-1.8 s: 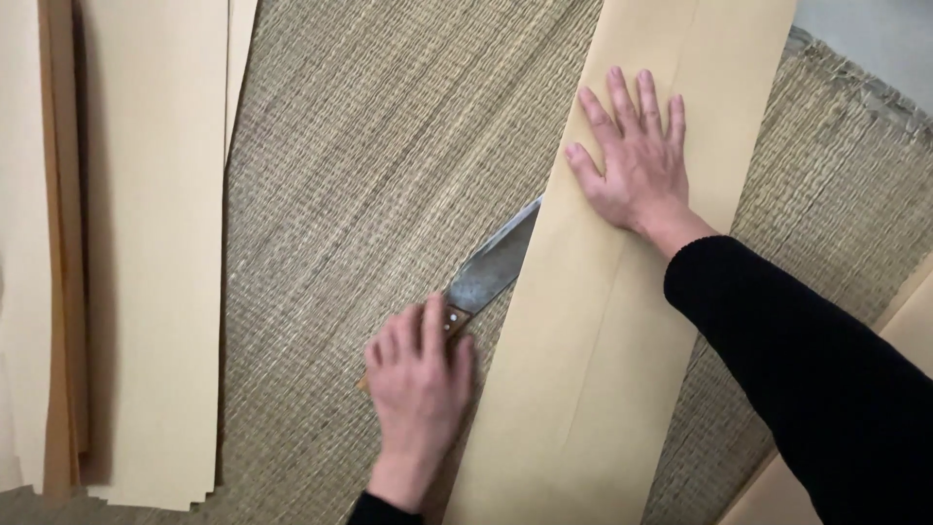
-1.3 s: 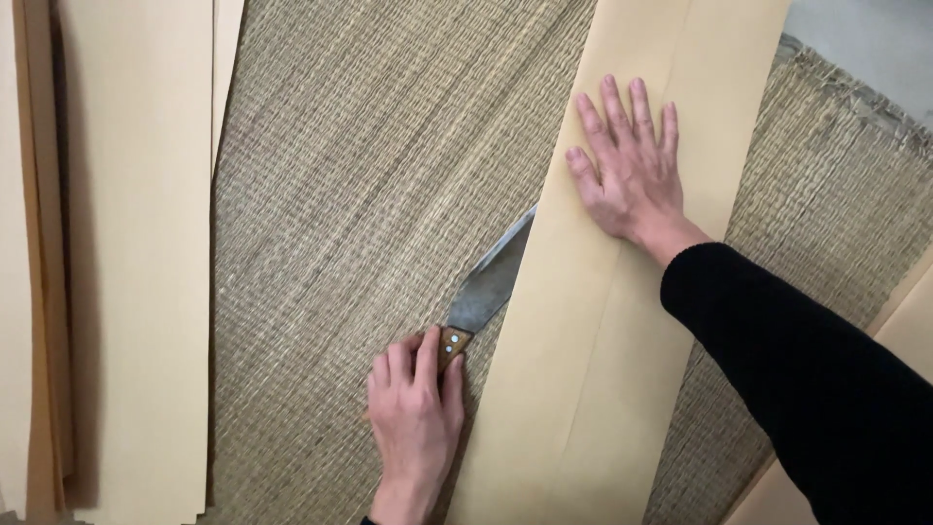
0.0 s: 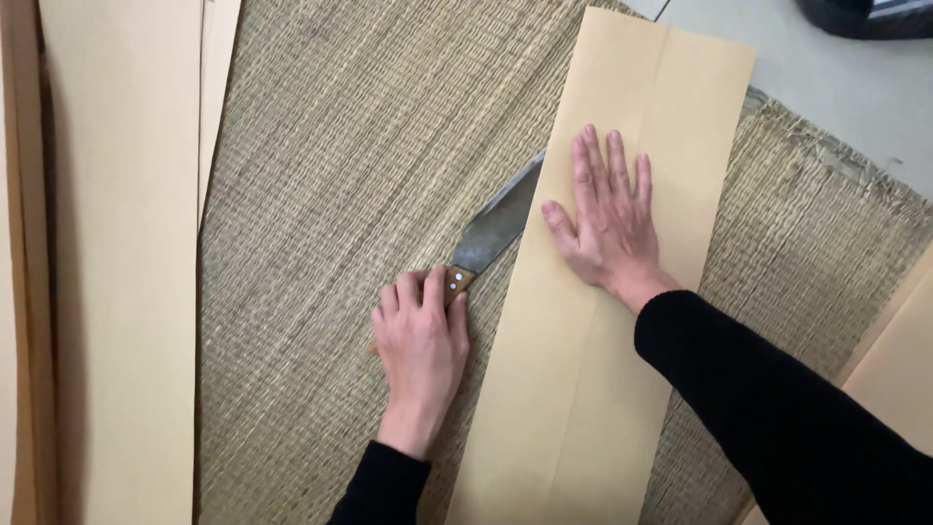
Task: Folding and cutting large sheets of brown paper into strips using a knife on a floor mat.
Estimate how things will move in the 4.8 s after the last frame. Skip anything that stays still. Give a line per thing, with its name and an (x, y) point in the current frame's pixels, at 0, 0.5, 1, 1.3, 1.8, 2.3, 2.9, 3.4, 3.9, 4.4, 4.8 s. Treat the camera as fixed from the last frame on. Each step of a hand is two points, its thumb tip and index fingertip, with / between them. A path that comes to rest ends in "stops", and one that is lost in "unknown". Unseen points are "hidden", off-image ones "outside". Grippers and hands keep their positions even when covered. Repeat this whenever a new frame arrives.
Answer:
knife with wooden handle: (475, 251) (484, 203) (497, 156) (504, 127) (514, 90) (411, 266) (396, 409) stops
narrow brown paper strip: (547, 306) (547, 306) (547, 306) (547, 306) (547, 306) (547, 306) (547, 306) (526, 387) (472, 440) outside (68, 467)
left hand: (461, 299)/(444, 270) (474, 253)/(455, 226) (486, 206)/(468, 181) (494, 177)/(475, 158) (507, 145)/(485, 131) (409, 321)/(386, 300) outside/(432, 512) outside outside outside outside
right hand: (548, 205)/(577, 138) (545, 205)/(577, 136) (542, 202)/(577, 133) (540, 200)/(576, 133) (540, 198)/(575, 133) (551, 188)/(576, 196) (576, 311)/(579, 242) (597, 435)/(610, 396) (522, 375)/(536, 298) (208, 433)/(225, 352) (223, 512)/(249, 443)

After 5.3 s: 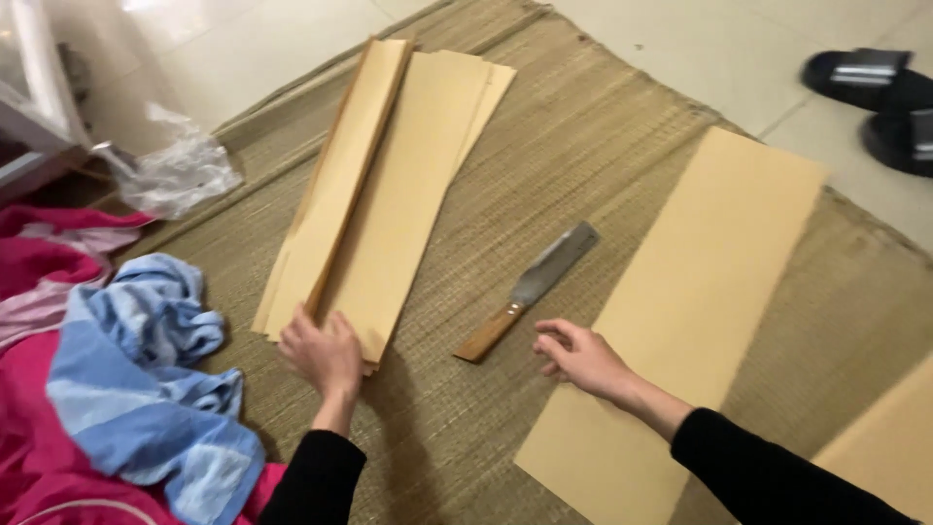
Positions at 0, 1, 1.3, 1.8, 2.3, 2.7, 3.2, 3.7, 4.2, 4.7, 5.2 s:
narrow brown paper strip: (404, 204) (383, 239) stops
long brown paper sheet: (685, 314) (646, 285) (645, 294) (647, 317) (643, 329) (644, 335) (643, 338) stops
left hand: (339, 314)/(306, 305) (578, 414)/(581, 350) (600, 440)/(614, 379) (591, 437)/(604, 392) (575, 458)/(598, 415) (574, 464)/(598, 418) stops
right hand: (546, 339)/(539, 328) (631, 426)/(640, 376) (645, 358)/(636, 368) (643, 379)/(651, 393) (651, 389)/(660, 406) stops

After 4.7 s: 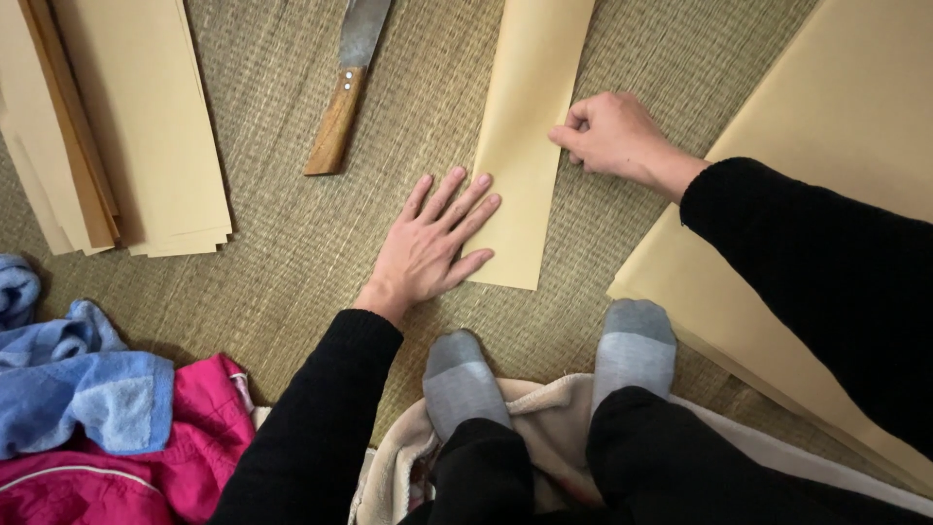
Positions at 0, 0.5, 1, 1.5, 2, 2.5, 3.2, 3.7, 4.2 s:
left hand: (492, 253)/(495, 192) (493, 252)/(496, 192) (492, 254)/(497, 193) (491, 253)/(496, 194) (486, 266)/(493, 208) (484, 263)/(491, 208) (484, 266)/(491, 210) (457, 231)/(489, 188) (449, 347)/(467, 296)
right hand: (560, 135)/(571, 153) (558, 133)/(570, 152) (560, 135)/(572, 155) (558, 132)/(577, 152) (497, 199)/(498, 183) (486, 192)/(468, 166) (487, 148)/(472, 117) (487, 147)/(473, 114) (492, 154)/(475, 116)

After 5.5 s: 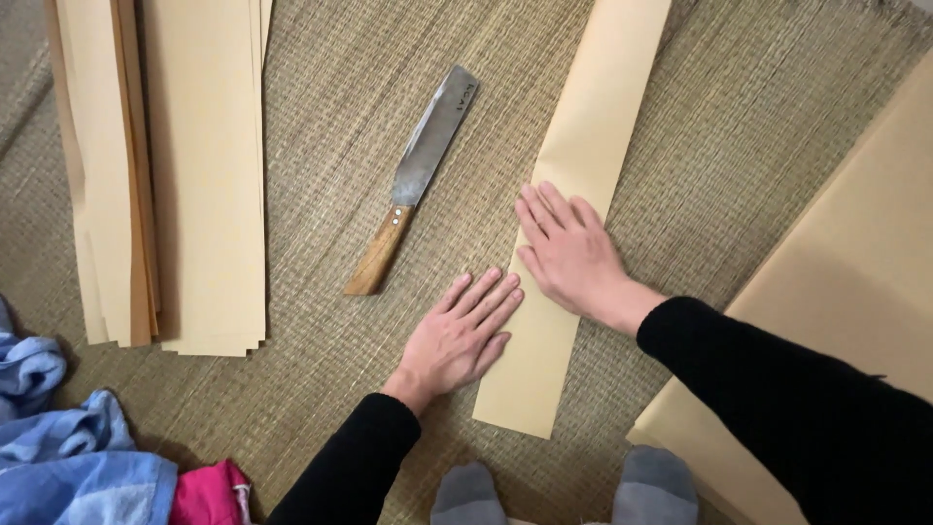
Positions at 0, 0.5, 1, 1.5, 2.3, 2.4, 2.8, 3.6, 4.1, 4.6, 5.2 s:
left hand: (508, 336)/(522, 289) (507, 335)/(522, 289) (540, 260)/(543, 231) (546, 221)/(553, 166) (547, 213)/(552, 162) (547, 217)/(548, 169) (541, 218)/(544, 165) (541, 213)/(544, 160) (539, 218)/(544, 169) (540, 215)/(544, 163) (550, 207)/(556, 157)
right hand: (520, 249)/(518, 203) (544, 173)/(536, 138) (541, 144)/(541, 106) (544, 136)/(545, 93) (521, 132)/(546, 77) (523, 121)/(549, 65) (534, 55)/(563, 3) (525, 29)/outside outside outside (534, 103)/(553, 59)

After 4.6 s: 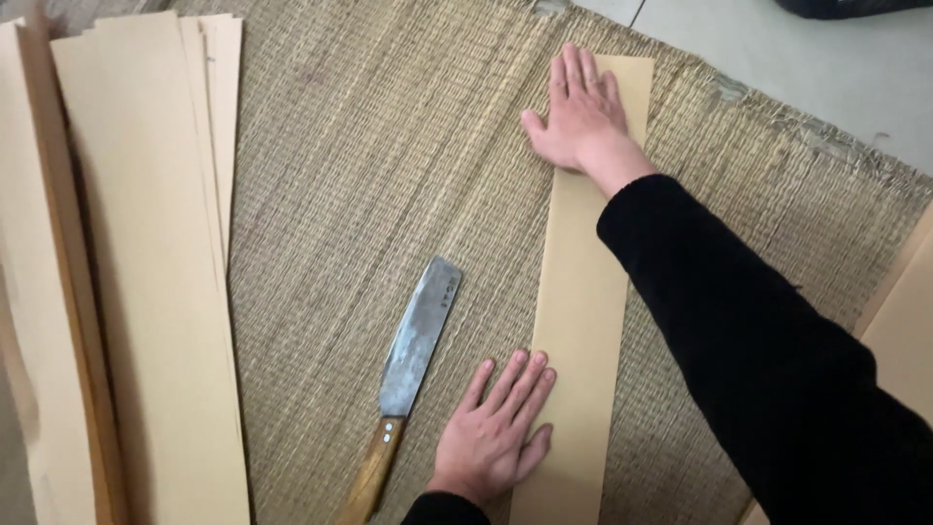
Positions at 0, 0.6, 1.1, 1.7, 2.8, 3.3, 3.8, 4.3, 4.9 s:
knife with wooden handle: (398, 394) (398, 394) (398, 394) (398, 394) (434, 516) outside outside outside outside
long brown paper sheet: (579, 328) (579, 328) (579, 328) (579, 328) (573, 347) (581, 350) stops
left hand: (550, 429)/(549, 367) (560, 414)/(561, 357) (555, 425)/(557, 370) outside/(525, 505) outside/(394, 515) outside outside outside outside
right hand: (526, 109)/(557, 52) (530, 283)/(547, 232) (555, 429)/(559, 374) (546, 460)/(543, 403) (545, 494)/(535, 446) (542, 496)/(539, 448) (545, 491)/(542, 444) (544, 487)/(541, 439) (533, 468)/(536, 409)

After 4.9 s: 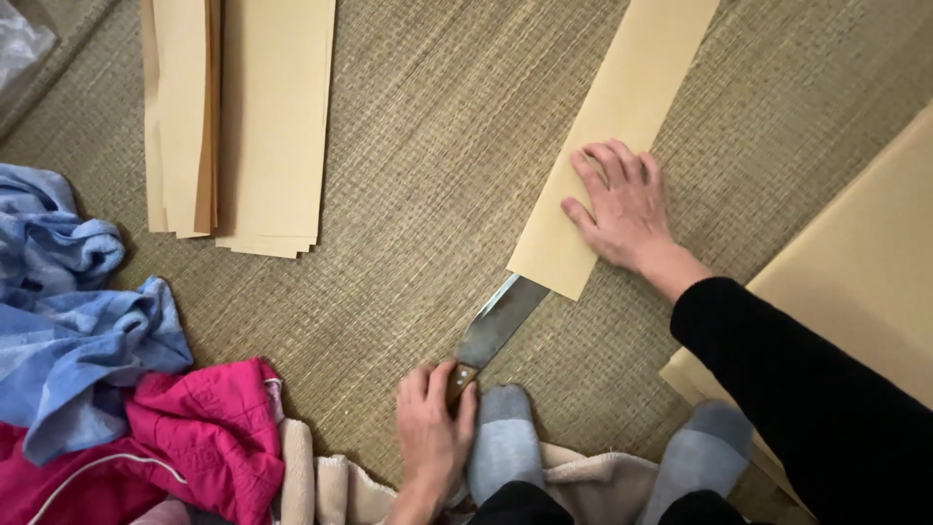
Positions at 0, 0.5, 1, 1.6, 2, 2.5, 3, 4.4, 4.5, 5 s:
knife with wooden handle: (480, 347) (485, 329) (482, 332) (470, 341) (477, 325) (479, 330) (483, 314) (505, 235) (506, 234) (500, 228)
left hand: (472, 387)/(452, 362) (482, 369)/(460, 347) (477, 368)/(454, 346) (464, 377)/(443, 353) (472, 359)/(451, 337) (473, 366)/(452, 342) (477, 349)/(457, 325) (498, 275)/(482, 252) (498, 272)/(480, 242) (553, 289)/(552, 256)
right hand: (567, 201)/(579, 152) (559, 206)/(579, 147) (558, 208)/(578, 150) (558, 209)/(579, 149) (557, 211)/(577, 152) (554, 226)/(571, 166) (555, 229)/(576, 166) (551, 234)/(573, 169) (553, 234)/(573, 171) (579, 110)/(597, 57)

